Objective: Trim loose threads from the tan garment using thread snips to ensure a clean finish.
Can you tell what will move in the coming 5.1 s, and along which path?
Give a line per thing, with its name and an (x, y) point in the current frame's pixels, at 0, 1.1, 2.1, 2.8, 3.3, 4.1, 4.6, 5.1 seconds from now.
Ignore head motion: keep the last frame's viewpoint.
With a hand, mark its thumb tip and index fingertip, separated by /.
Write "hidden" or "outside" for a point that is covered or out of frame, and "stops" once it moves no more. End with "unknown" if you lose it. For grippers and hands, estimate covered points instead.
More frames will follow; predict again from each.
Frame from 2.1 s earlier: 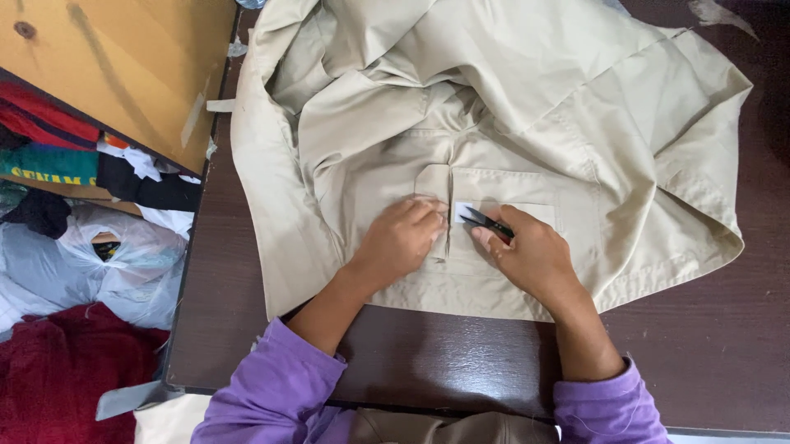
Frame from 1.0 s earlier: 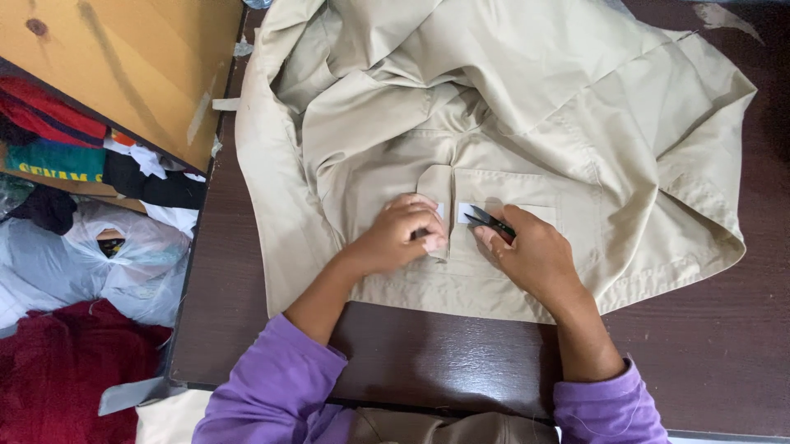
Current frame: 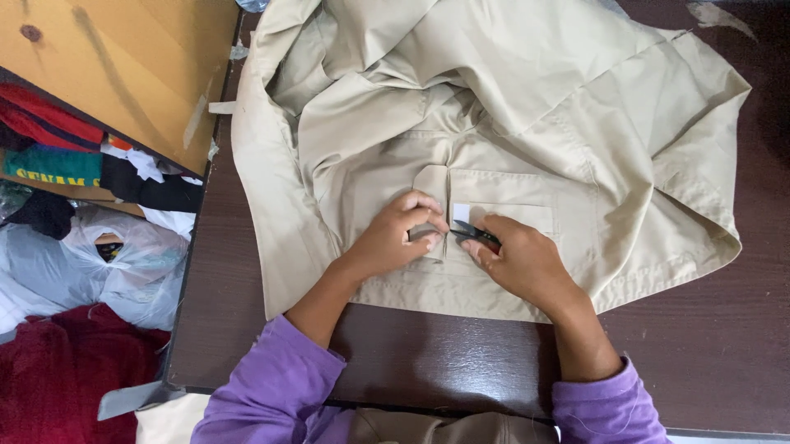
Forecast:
tan shirt: (476, 148) (503, 160) (427, 184) (434, 167) (452, 152) (447, 162) (412, 176) (362, 194)
black thread snips: (475, 233) (664, 168) hidden hidden (636, 325) outside (666, 280) (487, 187)
left hand: (437, 238)/(440, 230) (479, 279)/(489, 246) (437, 208)/(439, 175) (385, 183)/(376, 143) (407, 215)/(401, 177) (405, 214)/(402, 176) (400, 243)/(401, 203) (409, 277)/(412, 239)
right hand: (470, 247)/(475, 229) (658, 173)/(653, 176) (666, 180)/(670, 177) (585, 292)/(627, 259) (613, 325)/(644, 305) (756, 403)/(782, 407) (649, 272)/(630, 260) (459, 194)/(479, 169)

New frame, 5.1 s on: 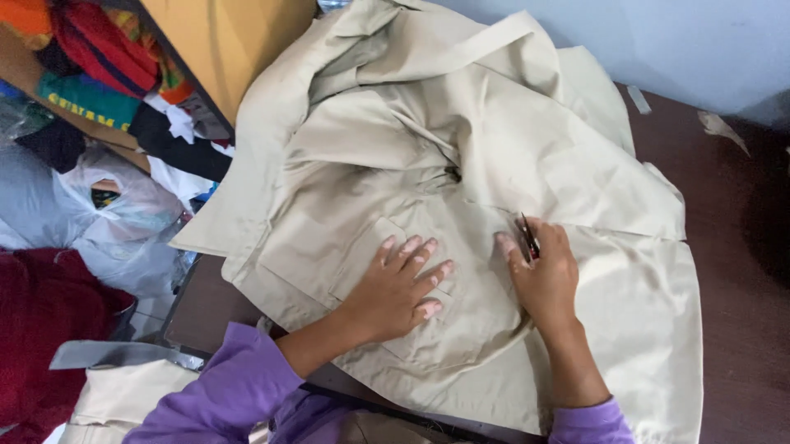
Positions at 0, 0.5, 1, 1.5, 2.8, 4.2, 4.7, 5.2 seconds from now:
tan shirt: (451, 222) (455, 224) (466, 213) (466, 213) (458, 221) (535, 178) (536, 141) (498, 264)
black thread snips: (528, 238) (529, 240) (527, 239) (527, 238) (683, 261) hidden hidden hidden
left hand: (439, 305)/(447, 269) (455, 210)/(457, 188) (459, 243)/(457, 245) (472, 233)/(479, 220) (390, 172)/(356, 112) outside/(259, 4) (256, 185)/(268, 202) (414, 327)/(425, 295)
right hand: (501, 238)/(525, 220) (514, 243)/(521, 242) (514, 240)/(520, 242) (514, 239)/(520, 236) (652, 260)/(712, 257) unknown

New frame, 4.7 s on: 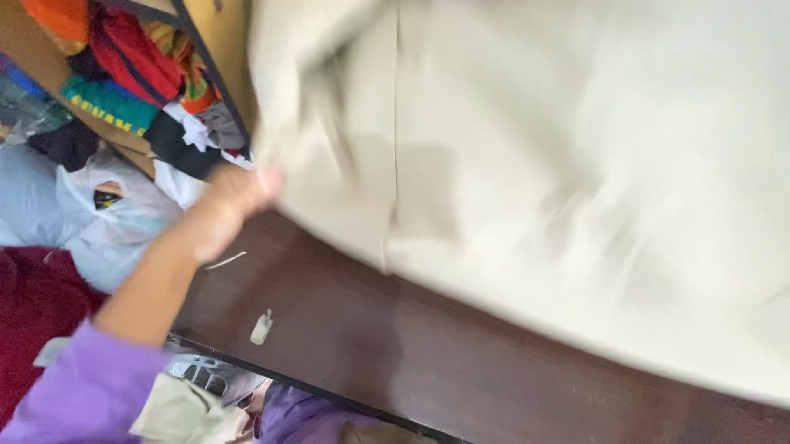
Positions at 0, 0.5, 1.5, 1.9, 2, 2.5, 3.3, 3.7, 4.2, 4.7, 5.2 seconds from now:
tan shirt: (518, 160) (481, 261) (506, 287) (523, 256) (527, 252) (513, 249) (503, 242) (500, 241) (501, 242) (509, 245) (513, 244)
black thread snips: hidden hidden (590, 268) (520, 218) (514, 221) (471, 235) (460, 246) (455, 256) (453, 255) (458, 230) (461, 232)
left hand: (275, 179)/(282, 196) (405, 312)/(416, 288) (480, 231)/(478, 207) (453, 192)/(449, 190) (452, 198)/(451, 198) (443, 212)/(442, 216) (437, 203)/(436, 213) (432, 190)/(434, 202) (414, 182)/(420, 195) (424, 183)/(428, 190) (428, 186)/(432, 191)

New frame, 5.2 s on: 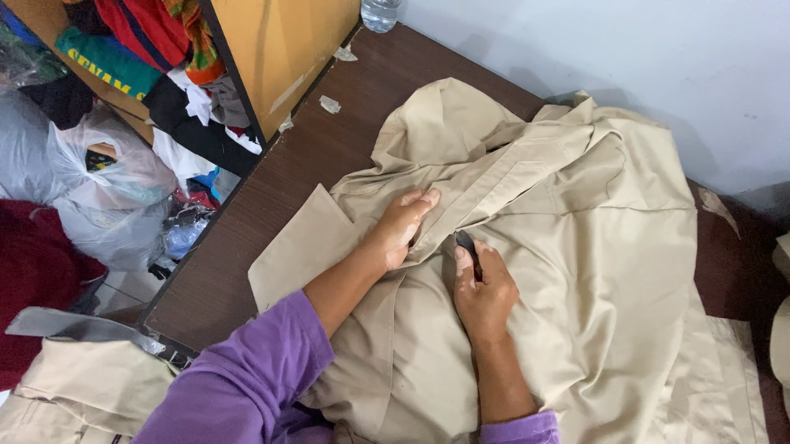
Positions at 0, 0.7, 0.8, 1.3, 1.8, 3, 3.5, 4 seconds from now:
black thread snips: (469, 250) (471, 259) (464, 258) (507, 256) (490, 264) (486, 268) (467, 258) (470, 263)
left hand: (436, 192)/(440, 197) (442, 195)/(446, 204) (444, 198)/(447, 208) (449, 203)/(452, 213) (463, 220)/(462, 227) (444, 186)/(449, 201) (445, 188)/(454, 195) (438, 184)/(445, 185)
right hand: (456, 247)/(472, 239) (444, 252)/(458, 247) (443, 252)/(451, 251) (480, 245)/(491, 234) (470, 246)/(497, 226) (469, 246)/(476, 242) (447, 252)/(453, 250) (451, 252)/(456, 251)

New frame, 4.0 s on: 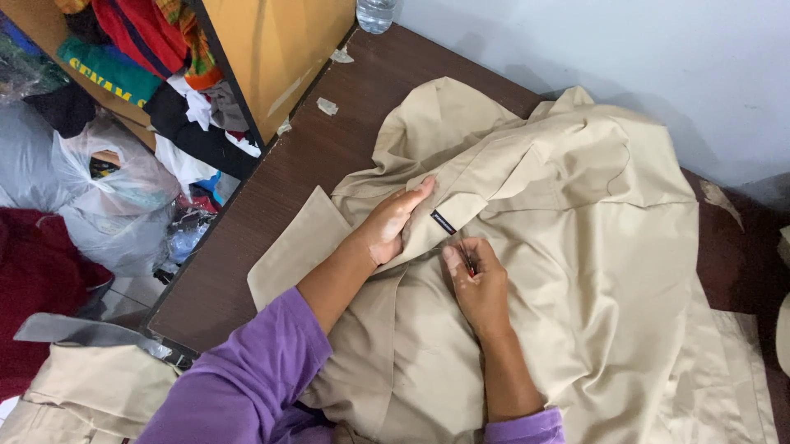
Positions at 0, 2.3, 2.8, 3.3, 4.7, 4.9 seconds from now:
tan shirt: (521, 265) (510, 260) (518, 237) (530, 239) stops
black thread snips: (467, 259) hidden (493, 249) (502, 249) (485, 261) (489, 261)
left hand: (433, 182)/(441, 183) (453, 207)/(455, 204) (469, 210)/(465, 218) (477, 224)/(461, 237) (468, 230)/(462, 218) (475, 228)/(470, 213)
right hand: (447, 249)/(452, 248) (702, 435)/(707, 424) (468, 231)/(484, 215) (476, 235)/(480, 242) (468, 241)/(478, 238) (479, 241)/(474, 237)

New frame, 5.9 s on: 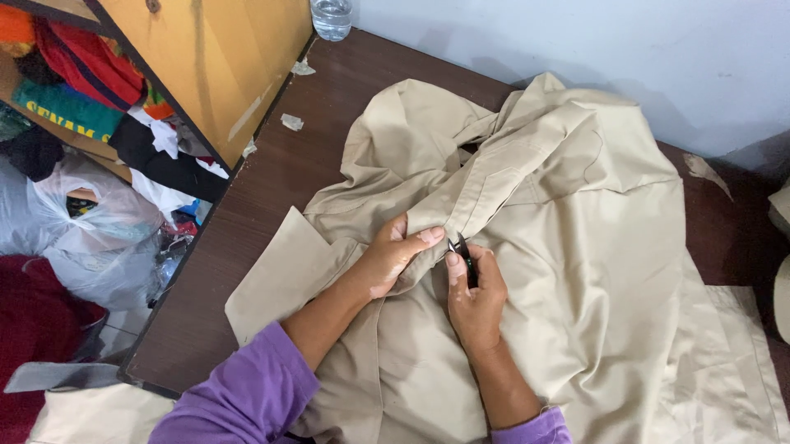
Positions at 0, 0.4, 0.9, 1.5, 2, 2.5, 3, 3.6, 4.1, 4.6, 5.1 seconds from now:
tan shirt: (515, 259) (514, 259) (513, 260) (514, 259) (515, 260) (514, 259) (517, 261) (507, 263) (479, 263) (500, 293) (462, 299)
black thread snips: (465, 258) (466, 257) (466, 255) (466, 254) (465, 252) (467, 253) (475, 273) (441, 296) (547, 279) (589, 239) (564, 438)
left hand: (444, 231)/(441, 220) (446, 231)/(442, 220) (449, 232)/(446, 223) (451, 230)/(449, 221) (449, 234)/(446, 226) (450, 231)/(446, 223) (455, 243)/(452, 232) (443, 229)/(442, 222) (404, 278)/(391, 282) (420, 333)/(398, 353) (184, 178)/(188, 174)
right hand: (454, 252)/(457, 248) (455, 251)/(459, 249) (455, 250)/(459, 248) (460, 252)/(458, 251) (463, 251)/(457, 254) (467, 252)/(458, 253) (457, 252)/(469, 246) (416, 285)/(421, 297) (564, 262)/(522, 250) (573, 217)/(625, 205) (542, 442)/(521, 399)

